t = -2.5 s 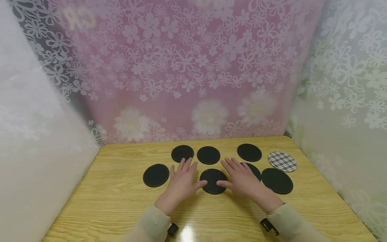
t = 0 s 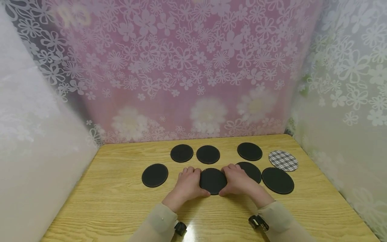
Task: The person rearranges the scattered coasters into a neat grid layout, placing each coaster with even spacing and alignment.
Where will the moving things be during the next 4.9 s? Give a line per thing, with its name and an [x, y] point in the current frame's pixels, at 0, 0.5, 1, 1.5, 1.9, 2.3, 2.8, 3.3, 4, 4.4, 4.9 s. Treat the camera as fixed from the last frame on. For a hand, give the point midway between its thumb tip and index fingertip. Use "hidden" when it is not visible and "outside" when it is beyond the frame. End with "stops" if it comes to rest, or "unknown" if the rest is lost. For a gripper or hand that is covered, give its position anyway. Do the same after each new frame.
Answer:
round black coaster: [213, 182] [209, 179] [198, 177] [196, 178] [196, 178] [194, 177] stops
left hand: [209, 183] [205, 181] [195, 179] [193, 180] [193, 180] [191, 179] [190, 180] [190, 180] [178, 170] [165, 167] [157, 170]
right hand: [224, 183] [219, 180] [208, 178] [207, 178] [206, 177] [205, 177] [204, 178] [204, 178] [196, 167] [186, 167] [176, 169]

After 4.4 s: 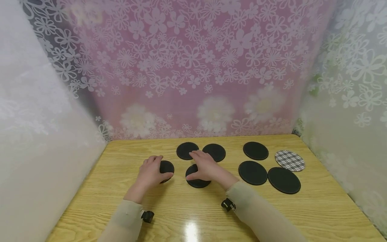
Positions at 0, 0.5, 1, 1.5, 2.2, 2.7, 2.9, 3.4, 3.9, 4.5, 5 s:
round black coaster: [161, 171] [161, 171] [161, 171] [161, 171] [161, 171] [162, 170] [164, 169] [169, 170] [170, 172] [171, 173] [173, 174]
left hand: [171, 164] [163, 167] [160, 172] [159, 175] [160, 175] [161, 173] [163, 173] [167, 174] [168, 175] [169, 176] [171, 177]
right hand: [192, 164] [182, 167] [177, 170] [176, 174] [175, 173] [175, 171] [177, 170] [181, 171] [183, 173] [185, 173] [187, 174]

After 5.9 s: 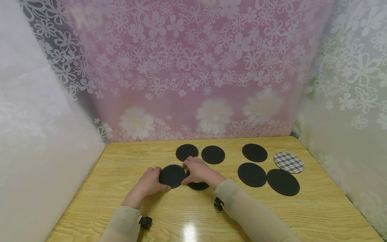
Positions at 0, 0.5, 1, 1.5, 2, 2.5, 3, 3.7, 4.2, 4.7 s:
round black coaster: [187, 153] [187, 153] [187, 153] [187, 153] [187, 153] [187, 153] [187, 153] [185, 151] [179, 151] [175, 153]
left hand: [170, 180] [170, 176] [171, 162] [177, 154] [182, 154] [183, 156] [185, 158] [183, 154] [177, 153] [173, 155]
right hand: [186, 176] [186, 172] [194, 155] [198, 151] [199, 153] [198, 155] [198, 154] [197, 152] [191, 152] [187, 155]

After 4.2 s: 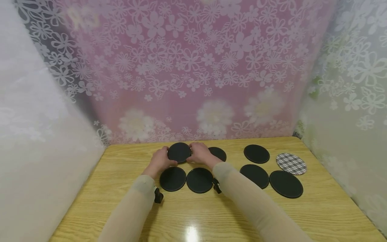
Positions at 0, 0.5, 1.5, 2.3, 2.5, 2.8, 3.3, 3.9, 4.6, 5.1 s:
round black coaster: [180, 153] [176, 155] [174, 157] stops
left hand: [177, 155] [173, 157] [171, 160] [170, 158] [170, 156] [173, 154] [182, 153] [195, 154] [210, 157] [212, 159]
right hand: [192, 154] [188, 157] [187, 156] [188, 156] [189, 154] [194, 152] [206, 152] [219, 155] [226, 156] [226, 157]

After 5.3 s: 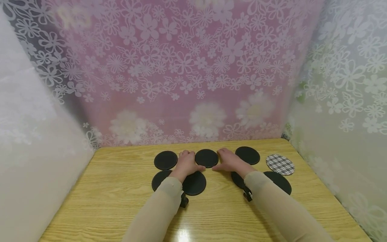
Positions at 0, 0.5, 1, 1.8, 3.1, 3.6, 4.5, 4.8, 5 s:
round black coaster: [207, 159] [207, 159] [207, 158] [195, 156] [190, 161] stops
left hand: [204, 161] [204, 162] [204, 160] [193, 157] [187, 162] [188, 162] [187, 161] [188, 160] [192, 160]
right hand: [218, 160] [218, 160] [218, 160] [207, 158] [203, 160] [200, 163] [200, 162] [204, 161] [210, 162]

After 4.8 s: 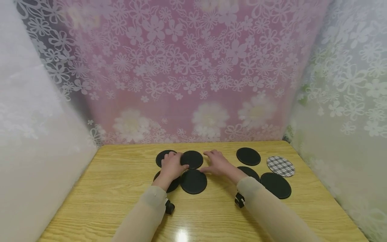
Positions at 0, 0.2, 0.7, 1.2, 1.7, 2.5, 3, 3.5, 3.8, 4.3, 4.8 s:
round black coaster: [246, 178] [246, 178] [246, 178] [246, 178] [246, 178] [246, 178] [246, 178] [246, 178] [246, 179] [246, 176] [241, 172]
left hand: [190, 159] [194, 159] [211, 165] [224, 169] [234, 171] [241, 179] [241, 180] [241, 181] [241, 179] [241, 178] [236, 172]
right hand: [206, 161] [212, 161] [234, 168] [246, 173] [256, 177] [258, 181] [258, 181] [258, 181] [258, 181] [257, 179] [253, 174]

